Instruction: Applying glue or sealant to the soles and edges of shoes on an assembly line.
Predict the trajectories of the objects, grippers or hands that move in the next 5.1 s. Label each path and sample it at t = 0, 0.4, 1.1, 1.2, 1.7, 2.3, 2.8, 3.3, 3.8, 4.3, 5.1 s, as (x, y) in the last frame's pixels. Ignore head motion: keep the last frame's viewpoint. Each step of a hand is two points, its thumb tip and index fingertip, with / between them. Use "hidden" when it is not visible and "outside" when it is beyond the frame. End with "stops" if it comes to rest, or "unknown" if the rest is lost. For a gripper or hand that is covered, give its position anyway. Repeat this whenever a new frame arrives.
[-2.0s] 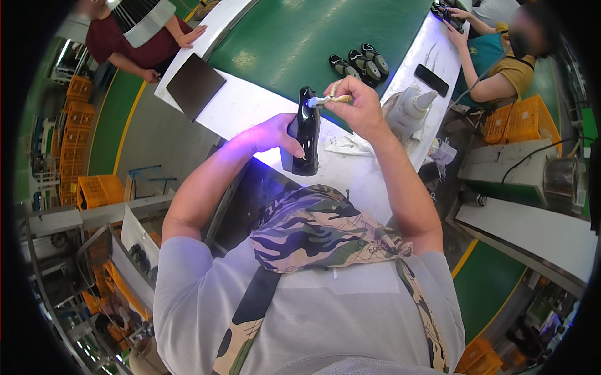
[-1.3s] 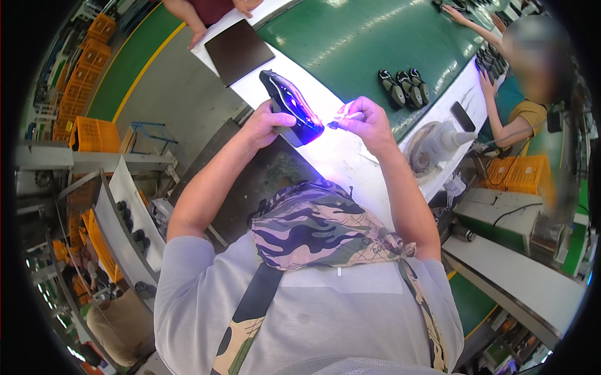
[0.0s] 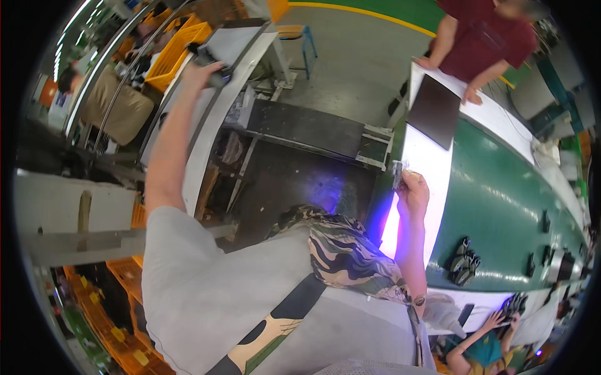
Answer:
small glue brush with clip and cloth pad: (399, 174) (428, 226) (405, 322) (395, 327) (430, 308) (461, 275) (473, 286) (459, 280) (445, 279) (436, 249) (412, 202)
black shoe on green last: (210, 66) hidden hidden hidden hidden hidden hidden hidden hidden (237, 122) (237, 122)
black shoe on green last: (458, 257) (458, 257) (453, 251) (451, 248) (479, 251) (463, 268) (456, 278) (452, 276) (453, 256) (443, 220) (226, 66)
left hand: (229, 65)/(219, 66) (216, 90)/(209, 84) (457, 253)/(443, 243) (455, 254)/(444, 244) (468, 247)/(471, 250) (448, 263)/(466, 258) (429, 268)/(448, 266) (434, 271)/(440, 265) (440, 241)/(446, 237) (430, 227)/(437, 205) (203, 57)/(195, 55)
right hand: (408, 172)/(408, 172) (432, 222)/(432, 223) (408, 326)/(407, 327) (398, 332)/(396, 333) (433, 310)/(431, 311) (462, 273)/(463, 277) (472, 286)/(473, 290) (456, 280)/(459, 285) (442, 280)/(446, 284) (437, 247)/(440, 250) (417, 200)/(417, 202)

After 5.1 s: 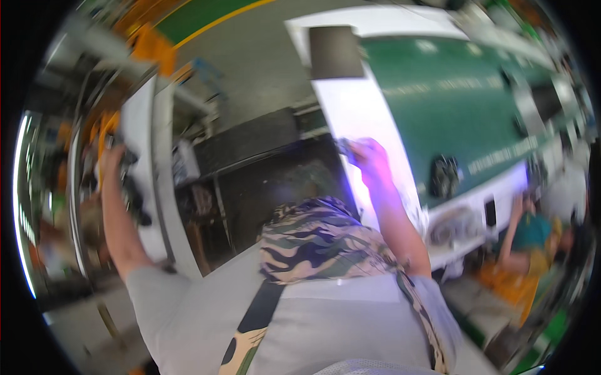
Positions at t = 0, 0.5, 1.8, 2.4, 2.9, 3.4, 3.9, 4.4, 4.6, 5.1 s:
small glue brush with clip and cloth pad: (347, 149) (414, 199) (457, 214) (412, 160) (370, 109) (325, 125) (334, 150) (348, 141) (339, 141) (320, 119)
black shoe on green last: (122, 153) hidden hidden hidden (107, 167) stops
black shoe on green last: (439, 175) (439, 175) (439, 181) (391, 167) (342, 143) (303, 143) (296, 136) (297, 131) (278, 120) (149, 82)
left hand: (115, 151)/(111, 153) (384, 155)/(377, 153) (426, 193)/(442, 173) (385, 162)/(399, 145) (326, 164)/(336, 143) (303, 161)/(314, 146) (300, 146)/(306, 134) (299, 139)/(308, 123) (301, 139)/(295, 118) (185, 80)/(166, 76)
right hand: (351, 144)/(353, 145) (417, 198)/(419, 199) (458, 213)/(460, 216) (418, 155)/(424, 157) (370, 112)/(381, 110) (326, 128)/(336, 122) (335, 154)/(343, 148) (346, 142)/(355, 140) (340, 139)/(347, 138) (326, 115)/(330, 114)

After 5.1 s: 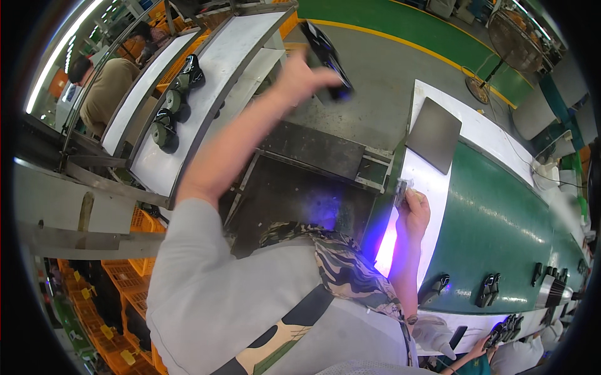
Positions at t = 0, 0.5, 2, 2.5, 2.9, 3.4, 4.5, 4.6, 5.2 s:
small glue brush with clip and cloth pad: (403, 191) (416, 271) (416, 331) (409, 342) (451, 301) (436, 257) (416, 221) (416, 221) (421, 224)
black shoe on green last: (326, 60) hidden hidden hidden hidden (209, 25) stops
black shoe on green last: (435, 289) (435, 289) (424, 287) (445, 277) (431, 278) (417, 248) (402, 205) (402, 203) (396, 193)
left hand: (334, 78)/(314, 56) (254, 28)/(254, 13) (427, 281)/(427, 283) (427, 287)/(446, 277) (427, 281)/(449, 272) (417, 249)/(436, 239) (396, 208)/(405, 207) (396, 206)/(405, 205) (391, 187)/(403, 188)
right hand: (410, 192)/(413, 193) (421, 268)/(420, 271) (411, 335)/(411, 334) (411, 341)/(411, 342) (451, 305)/(453, 307) (440, 260)/(445, 267) (414, 224)/(424, 226) (414, 224)/(423, 226) (418, 226)/(425, 229)

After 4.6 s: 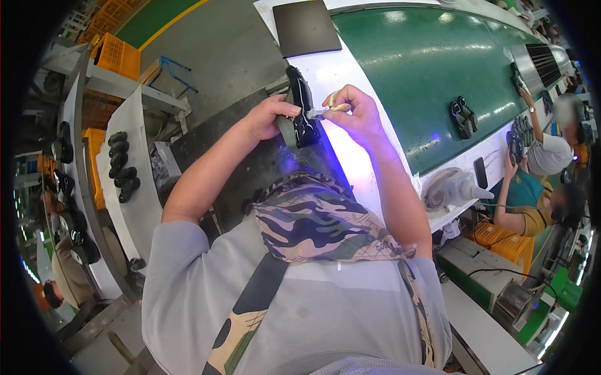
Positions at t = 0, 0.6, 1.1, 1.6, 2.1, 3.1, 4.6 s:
small glue brush with clip and cloth pad: (327, 110) (340, 108) (328, 108) (340, 122) (367, 134) (420, 211) (460, 141)
black shoe on green last: (300, 108) (290, 104) (260, 74) (56, 62) hidden hidden hidden
black shoe on green last: (459, 119) (459, 119) (459, 119) (459, 119) (459, 119) (459, 119) (434, 128)
left hand: (299, 114)/(310, 105) (282, 103)/(298, 94) (265, 84)/(261, 64) unknown
right hand: (328, 114)/(338, 108) (339, 112)/(348, 109) (334, 105)/(340, 103) (344, 117)/(347, 116) (373, 129)/(374, 133) (426, 212)/(426, 215) (461, 142)/(465, 144)

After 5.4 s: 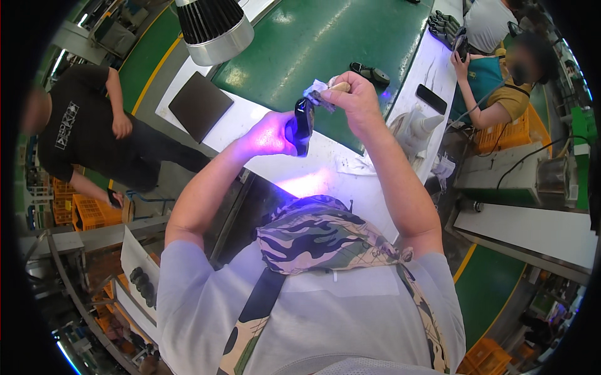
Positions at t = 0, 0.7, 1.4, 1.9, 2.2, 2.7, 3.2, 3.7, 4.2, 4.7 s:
small glue brush with clip and cloth pad: (325, 92) (335, 106) (357, 126) (343, 115) (339, 121) (330, 115) (310, 123) (302, 127) (295, 136) (299, 137)
black shoe on green last: (302, 127) (313, 117) (312, 112) (291, 109) (285, 114) (108, 171) hidden hidden hidden hidden
left hand: (297, 151)/(304, 128) (309, 132)/(319, 120) (313, 119)/(318, 110) (301, 123)/(303, 104) (304, 131)/(294, 110) (123, 159)/(110, 163) unknown
right hand: (324, 94)/(333, 88) (335, 109)/(346, 105) (356, 130)/(366, 125) (343, 118)/(351, 115) (342, 119)/(346, 115) (332, 111)/(334, 108) (312, 116)/(313, 115) (304, 119)/(303, 120) (299, 128)/(293, 132) (301, 132)/(301, 128)

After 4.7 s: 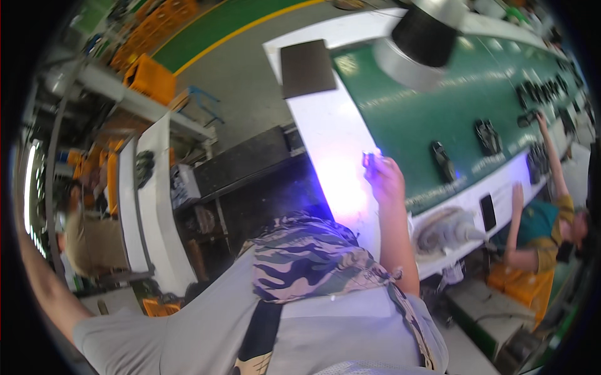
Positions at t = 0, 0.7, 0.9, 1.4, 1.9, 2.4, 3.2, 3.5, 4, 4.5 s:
small glue brush with clip and cloth pad: (372, 163) (422, 218) (425, 232) (435, 229) (449, 201) (457, 200) (433, 200) (431, 207) (426, 194) (410, 182)
black shoe on green last: (443, 161) (443, 161) (441, 163) (454, 144) (435, 187) (437, 196) (433, 183) (422, 168) (406, 151) (381, 151)
left hand: (66, 112)/(64, 106) (441, 165)/(428, 169) (449, 162)/(437, 166) (435, 136)/(445, 138) (417, 194)/(434, 175) (410, 199)/(432, 187) (414, 183)/(422, 180) (407, 169)/(416, 167) (397, 169)/(407, 152) (390, 181)/(393, 155)
right hand: (377, 161)/(379, 157) (427, 220)/(429, 223) (427, 234)/(430, 237) (439, 229)/(438, 233) (447, 200)/(451, 204) (457, 198)/(463, 202) (430, 202)/(440, 207) (426, 210)/(435, 212) (427, 194)/(433, 196) (415, 182)/(420, 182)

